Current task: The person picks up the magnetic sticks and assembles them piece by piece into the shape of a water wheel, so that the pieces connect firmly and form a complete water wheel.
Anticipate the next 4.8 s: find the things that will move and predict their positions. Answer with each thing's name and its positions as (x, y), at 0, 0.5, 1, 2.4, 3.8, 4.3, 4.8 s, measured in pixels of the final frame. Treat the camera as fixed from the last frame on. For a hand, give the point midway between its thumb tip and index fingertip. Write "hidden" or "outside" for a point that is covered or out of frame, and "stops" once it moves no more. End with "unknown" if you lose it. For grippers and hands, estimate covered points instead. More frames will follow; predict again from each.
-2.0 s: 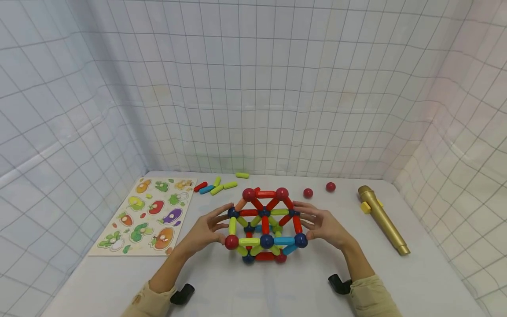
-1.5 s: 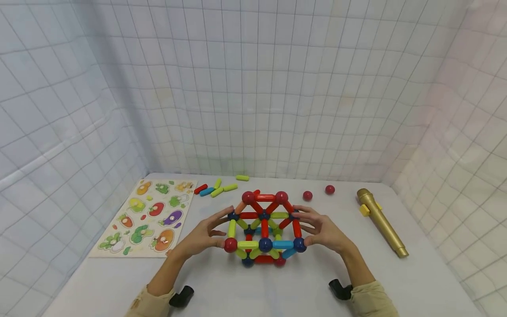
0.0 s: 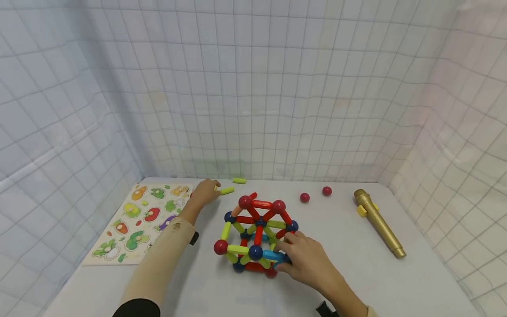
lime green magnetic stick: (217, 198) (221, 201) (226, 205) (270, 240) stops
red magnetic stick: (252, 196) (252, 196) (252, 196) (252, 196) (229, 219) (253, 238) (253, 239)
left hand: (212, 190) (209, 194) (221, 207) (237, 190) (229, 220) (251, 244) (247, 242)

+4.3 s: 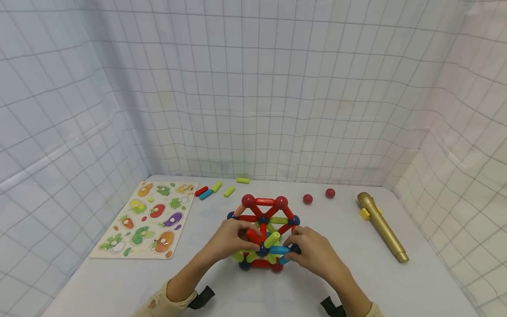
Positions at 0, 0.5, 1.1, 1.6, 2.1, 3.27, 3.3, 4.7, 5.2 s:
red magnetic ball: (307, 199) (307, 199) (306, 197) (310, 206) (285, 226) (283, 231) stops
red magnetic ball: (330, 193) (330, 193) (330, 193) (330, 193) (330, 193) (328, 193) (328, 193) (248, 223) (246, 228)
left hand: (252, 242) (248, 240) (239, 247) (228, 237) stops
right hand: (277, 254) (276, 252) (296, 199) (297, 205) (276, 224) (319, 186) (319, 187) (237, 230) (246, 227)

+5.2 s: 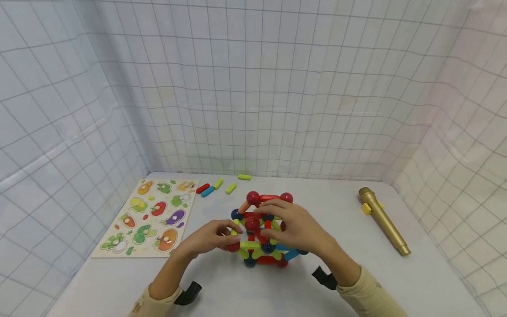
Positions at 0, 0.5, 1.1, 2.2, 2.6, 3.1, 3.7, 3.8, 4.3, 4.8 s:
blue magnetic stick: (208, 191) (208, 191) hidden (242, 230) (243, 234) stops
red magnetic stick: (203, 188) (203, 188) (203, 188) (203, 188) (203, 188) (205, 187) (206, 186) (206, 185) (250, 193) (269, 216)
left hand: (233, 235) (220, 224) (206, 186) (235, 231) (235, 234) (210, 191) (196, 186) (196, 184) (241, 193) (262, 219)
right hand: (252, 224) (273, 228) (275, 227) stops

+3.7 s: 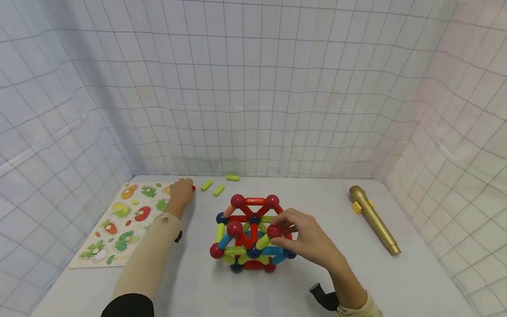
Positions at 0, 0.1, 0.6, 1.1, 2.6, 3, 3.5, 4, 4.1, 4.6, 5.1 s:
red magnetic stick: (193, 188) (192, 188) (233, 196) (254, 220) (254, 230) stops
lime green magnetic stick: (207, 185) (207, 185) (207, 185) (207, 185) (207, 185) (215, 176) (228, 163) (294, 230) (293, 232) (289, 238) (286, 240)
left hand: (182, 189) (182, 187) (224, 197) (246, 223) (204, 182) (201, 188) (225, 168) (287, 230) (288, 234) (283, 241) (279, 241)
right hand: (262, 233) (263, 233) (262, 233) (262, 233) (279, 252) (278, 246) stops

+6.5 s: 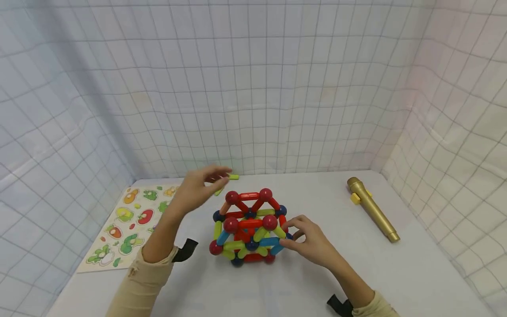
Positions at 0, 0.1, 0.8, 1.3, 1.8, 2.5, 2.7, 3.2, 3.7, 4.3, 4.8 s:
lime green magnetic stick: (219, 191) (219, 191) (219, 189) (220, 202) (228, 208) (232, 212) (232, 212) (232, 212) (232, 212) hidden hidden
lime green magnetic stick: (233, 177) (233, 177) (233, 177) (233, 177) (233, 177) (233, 177) (233, 177) (232, 177) (222, 173) (265, 202) (266, 205)
left hand: (222, 177) (207, 172) (213, 189) (210, 194) (220, 206) (213, 193) (220, 185) (226, 184) (218, 176) (259, 200) (261, 209)

